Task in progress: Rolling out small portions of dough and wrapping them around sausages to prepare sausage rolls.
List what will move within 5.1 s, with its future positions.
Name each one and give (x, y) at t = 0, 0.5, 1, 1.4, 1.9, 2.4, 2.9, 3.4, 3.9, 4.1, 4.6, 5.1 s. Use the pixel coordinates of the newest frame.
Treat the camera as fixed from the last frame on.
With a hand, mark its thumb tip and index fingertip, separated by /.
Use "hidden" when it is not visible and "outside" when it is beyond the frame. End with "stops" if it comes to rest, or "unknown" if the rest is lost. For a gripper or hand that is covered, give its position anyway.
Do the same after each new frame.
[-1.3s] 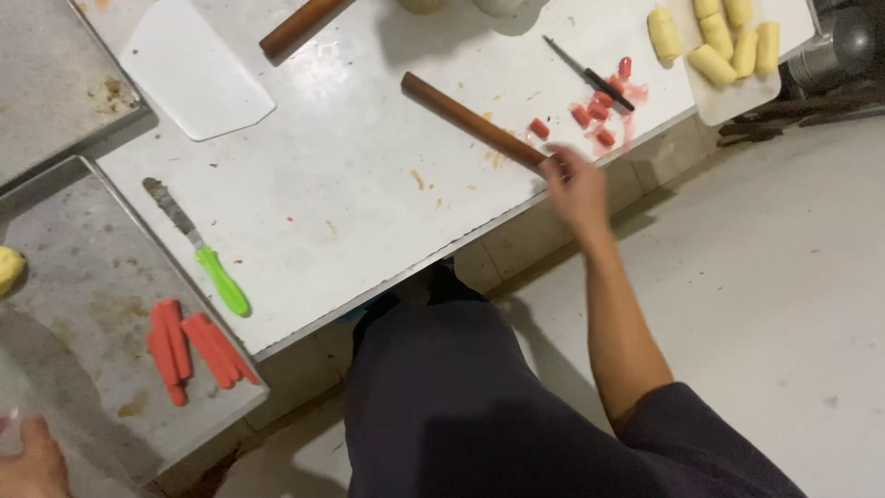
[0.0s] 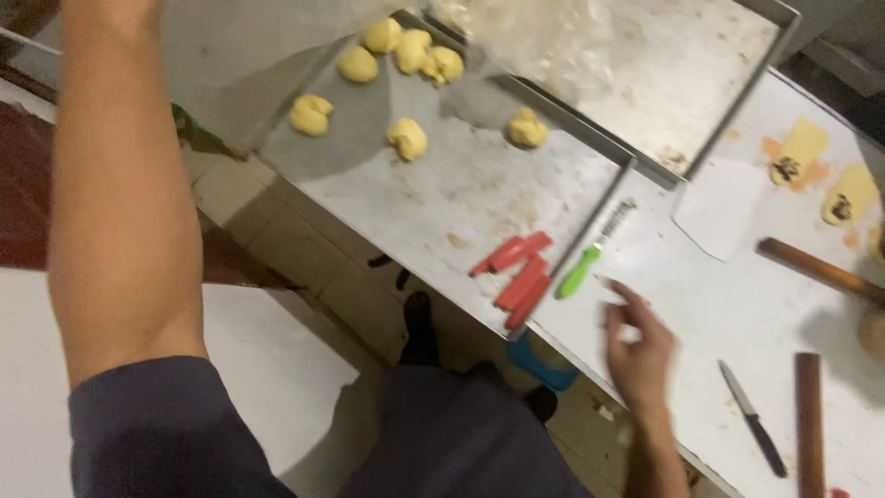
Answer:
yellow dough ball: (526, 129) (526, 129) (526, 129) (524, 133) (493, 298) (666, 454) outside outside outside outside outside outside
clear plastic cover sheet: (263, 69) (276, 12) outside outside (467, 79) (722, 312) hidden hidden hidden hidden hidden hidden
right hand: (609, 309)/(612, 286) (359, 188)/(355, 129) (427, 170)/(433, 139) (513, 129)/(545, 139) (517, 299)/(498, 289) (728, 494)/(710, 453) outside outside outside outside outside outside

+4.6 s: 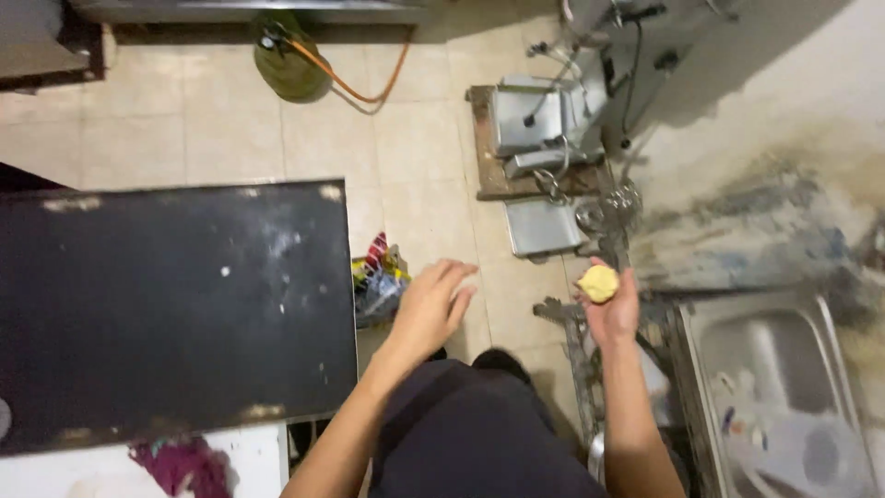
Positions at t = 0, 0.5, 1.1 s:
yellow dough ball: (599, 284) (540, 101) outside
left hand: (470, 291)/(478, 271) (449, 69)/(446, 66) outside
right hand: (626, 269)/(592, 261) (539, 100)/(536, 100) outside

